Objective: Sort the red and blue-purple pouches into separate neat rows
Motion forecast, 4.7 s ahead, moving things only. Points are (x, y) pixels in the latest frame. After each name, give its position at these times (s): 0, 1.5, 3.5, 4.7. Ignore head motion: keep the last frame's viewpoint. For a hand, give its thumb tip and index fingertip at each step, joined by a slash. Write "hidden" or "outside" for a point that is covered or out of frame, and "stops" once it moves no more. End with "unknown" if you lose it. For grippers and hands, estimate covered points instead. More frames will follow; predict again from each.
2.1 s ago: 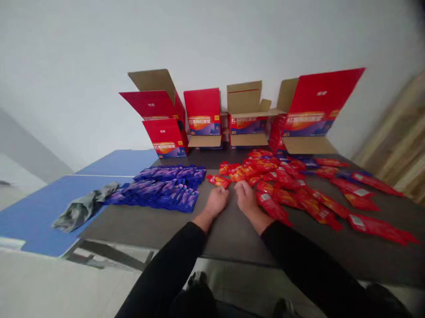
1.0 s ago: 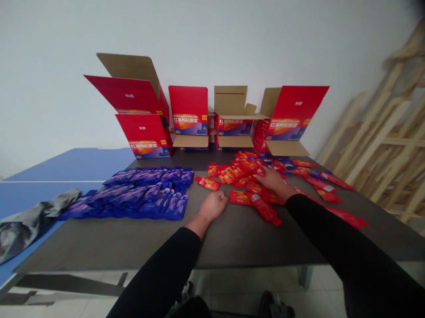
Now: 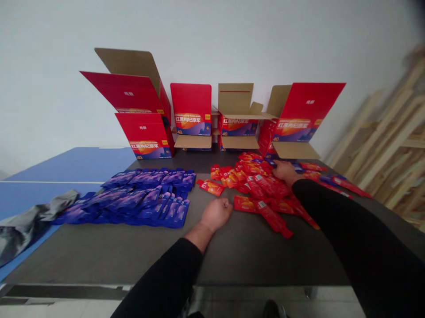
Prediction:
blue-purple pouch: (272, 163) (216, 187) (220, 188) (222, 191)
blue-purple pouch: hidden hidden (270, 160) (229, 192)
left hand: (229, 207)/(226, 213) (221, 184)/(223, 184) (226, 188)/(225, 187) (236, 193)/(233, 191)
right hand: (274, 170)/(274, 162) (237, 185)/(240, 194) (275, 156)/(276, 158) (278, 171)/(279, 176)

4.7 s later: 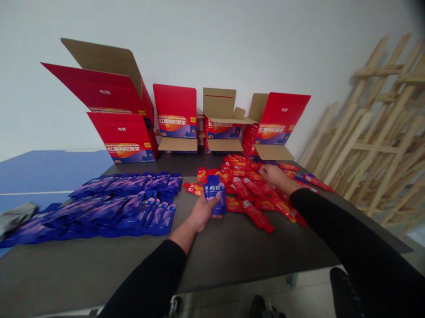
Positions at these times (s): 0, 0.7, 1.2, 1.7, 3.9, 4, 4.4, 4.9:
blue-purple pouch: (209, 193) (209, 194) (208, 195) (207, 194) (205, 190) (205, 190) (193, 186) (191, 186)
blue-purple pouch: (216, 194) (216, 195) (216, 194) (214, 194) (210, 191) (210, 191) (200, 187) (197, 187)
blue-purple pouch: hidden (262, 166) (266, 169) (233, 189) (217, 194) (218, 194) (209, 188) (205, 187)
blue-purple pouch: (302, 179) (302, 179) (302, 179) (302, 179) (292, 172) (291, 171) (234, 163) (213, 185)
left hand: (222, 195)/(219, 192) (222, 194)/(220, 193) (222, 194)/(220, 193) (217, 194)/(217, 191) (222, 197)/(217, 191) (222, 197)/(216, 191) (214, 190)/(206, 185) (209, 186)/(203, 183)
right hand: (260, 172)/(261, 176) (265, 175)/(266, 177) (273, 168)/(272, 168) (231, 180)/(229, 183) (294, 169)/(296, 176) (293, 169)/(295, 175) (243, 172)/(242, 173) (215, 197)/(212, 199)

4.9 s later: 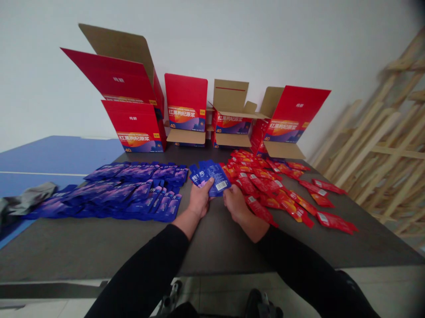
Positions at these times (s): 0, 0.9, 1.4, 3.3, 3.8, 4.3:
blue-purple pouch: (197, 178) (188, 174) (195, 175) (105, 162) (111, 165) (108, 161)
blue-purple pouch: (203, 178) (197, 173) (205, 173) (110, 163) (115, 165) (113, 161)
blue-purple pouch: (210, 179) (209, 177) (212, 182) (197, 187) stops
blue-purple pouch: (218, 178) (227, 176) (224, 180) (209, 183) stops
left hand: (215, 178)/(209, 176) (209, 177)/(200, 172) (206, 177)/(204, 175) (127, 167)/(117, 164) (127, 165)/(118, 163) (116, 168)/(111, 169)
right hand: (219, 190)/(216, 192) (222, 179)/(224, 179) (217, 180)/(217, 179) (200, 191)/(201, 190) stops

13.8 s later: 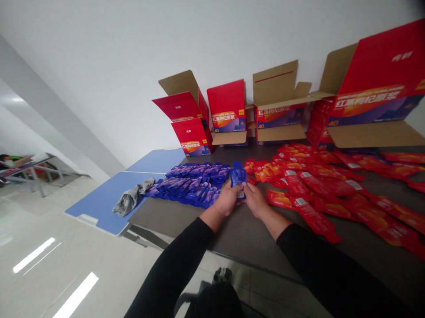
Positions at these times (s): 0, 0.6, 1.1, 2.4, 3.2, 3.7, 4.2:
blue-purple pouch: (238, 181) (192, 172) (195, 181) hidden hidden hidden hidden
left hand: (245, 183)/(243, 183) (199, 176)/(194, 170) (203, 182)/(192, 180) (246, 178)/(245, 189) (252, 184)/(248, 193) (254, 187)/(250, 196) (255, 187)/(249, 195)
right hand: (241, 182)/(235, 186) (241, 182)/(236, 191) (238, 184)/(236, 192) (246, 179)/(246, 190) (278, 167)/(276, 167) (363, 154)/(367, 156) (332, 160)/(337, 159)

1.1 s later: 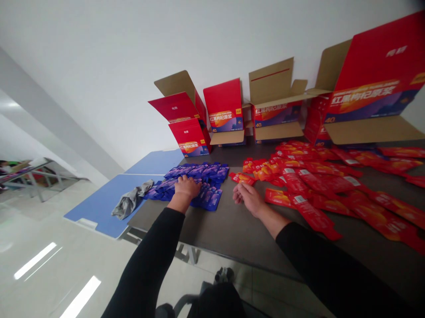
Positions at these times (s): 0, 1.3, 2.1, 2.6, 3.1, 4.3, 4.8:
left hand: (202, 183)/(191, 181) (245, 178)/(244, 189) (251, 184)/(247, 192) (253, 186)/(249, 195) stops
right hand: (237, 184)/(235, 192) (245, 178)/(245, 189) (276, 166)/(274, 165) (360, 150)/(364, 152) (330, 157)/(335, 156) unknown

